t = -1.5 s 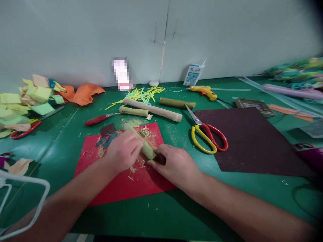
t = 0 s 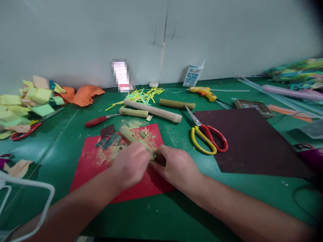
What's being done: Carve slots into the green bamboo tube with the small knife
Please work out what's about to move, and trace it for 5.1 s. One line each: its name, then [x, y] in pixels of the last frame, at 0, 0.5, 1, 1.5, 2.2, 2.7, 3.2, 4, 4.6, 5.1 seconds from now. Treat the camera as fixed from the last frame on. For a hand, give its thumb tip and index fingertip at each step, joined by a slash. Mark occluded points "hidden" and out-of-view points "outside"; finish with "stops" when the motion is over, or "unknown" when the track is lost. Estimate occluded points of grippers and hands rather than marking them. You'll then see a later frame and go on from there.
left hand: [147, 153]/[145, 157] [141, 145]/[142, 146] [144, 147]/[145, 149] [146, 150]/[144, 153] [147, 152]/[146, 154] [148, 152]/[147, 153] [149, 154]/[147, 158] [145, 149]/[145, 151] [146, 149]/[144, 152] [147, 153]/[147, 155]

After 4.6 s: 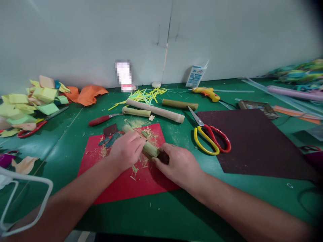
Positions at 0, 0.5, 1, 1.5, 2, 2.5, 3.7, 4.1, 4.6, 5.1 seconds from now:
slotted green bamboo tube: [145, 144] [142, 141] [140, 139] [145, 144] [144, 143] [144, 143] [146, 144] [146, 144] [142, 139] [142, 139]
worn blue-backed sandpaper scrap: hidden hidden hidden [134, 144] [133, 138] [133, 138] [142, 145] [142, 145] [152, 148] [146, 141]
left hand: [148, 149]/[147, 152] [150, 153]/[149, 155] [149, 151]/[148, 155] [145, 142]/[146, 145] [139, 136]/[143, 132] [141, 138]/[143, 130] [147, 149]/[152, 139] [146, 149]/[150, 141] [150, 151]/[150, 152] [150, 151]/[150, 153]

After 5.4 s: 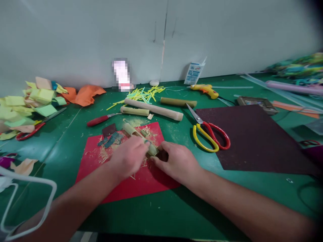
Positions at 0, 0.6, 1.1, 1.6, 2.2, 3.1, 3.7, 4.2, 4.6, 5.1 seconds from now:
worn blue-backed sandpaper scrap: [147, 142] [144, 139] [144, 138] [155, 152] [151, 147] [146, 141] [145, 141] [154, 153] [146, 142] [154, 152]

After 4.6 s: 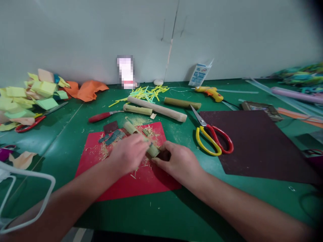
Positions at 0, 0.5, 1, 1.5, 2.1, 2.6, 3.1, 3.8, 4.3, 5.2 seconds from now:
slotted green bamboo tube: [142, 137] [141, 138] [142, 136] [143, 139] [145, 141] [145, 142] [145, 143] [146, 142] [148, 141] [156, 148]
worn blue-backed sandpaper scrap: [148, 142] [156, 152] [150, 141] [145, 137] [123, 128] [125, 130] [137, 131] [129, 130] [127, 133] [125, 137]
left hand: [151, 150]/[150, 151] [151, 151]/[150, 153] [150, 147]/[150, 149] [150, 148]/[150, 149] [127, 125]/[131, 122] [126, 127]/[129, 126] [139, 135]/[139, 136] [132, 130]/[136, 128] [132, 130]/[137, 126] [133, 133]/[138, 130]
right hand: [157, 159]/[163, 156] [157, 159]/[163, 156] [157, 158]/[162, 157] [157, 159]/[162, 156] [162, 156]/[165, 152] [160, 157]/[164, 153] [158, 157]/[165, 157] [159, 156]/[165, 152] [160, 154]/[163, 150] [176, 149]/[173, 144]

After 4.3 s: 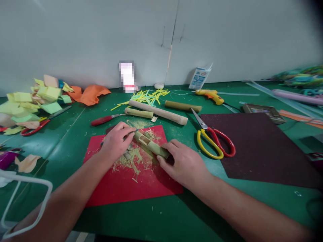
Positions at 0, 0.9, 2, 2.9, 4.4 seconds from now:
slotted green bamboo tube: [149, 144] [157, 150] [151, 155] stops
red and yellow scissors: [210, 135] [210, 135] [210, 135] [208, 133] [184, 146]
worn blue-backed sandpaper scrap: [128, 136] [127, 139] [124, 142] [121, 138] hidden
dark brown sandpaper piece: hidden hidden hidden [113, 129] [133, 113]
left hand: [133, 133]/[138, 128] [134, 136]/[138, 133] [126, 141]/[129, 141] [112, 131]/[111, 124] [134, 115]/[135, 118]
right hand: [161, 156]/[164, 153] [177, 152]/[173, 147] [174, 155]/[167, 148] [209, 139]/[214, 135] [175, 158]/[175, 136]

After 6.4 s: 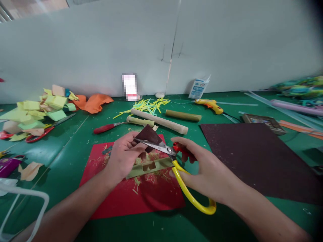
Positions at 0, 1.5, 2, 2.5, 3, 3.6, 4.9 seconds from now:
slotted green bamboo tube: [150, 167] [150, 167] [150, 167] [150, 167] [150, 167] [150, 167] [155, 162]
red and yellow scissors: [179, 163] [180, 161] [192, 144] [213, 142] [212, 146] [216, 151] [216, 151]
dark brown sandpaper piece: [148, 137] [146, 139] [119, 130] hidden hidden hidden [118, 135]
narrow sandpaper strip: hidden hidden hidden hidden hidden [141, 125] [134, 149]
left hand: [149, 143]/[148, 140] [147, 141]/[147, 141] [122, 131]/[123, 125] [155, 111]/[154, 108] [167, 113]/[169, 112] [148, 126]/[150, 125] [137, 148]/[143, 145]
right hand: [175, 167]/[173, 140] [180, 165]/[171, 146] [187, 146]/[188, 134] [212, 140]/[221, 146] [209, 145]/[218, 149] [169, 172]/[163, 155] [166, 175]/[167, 169]

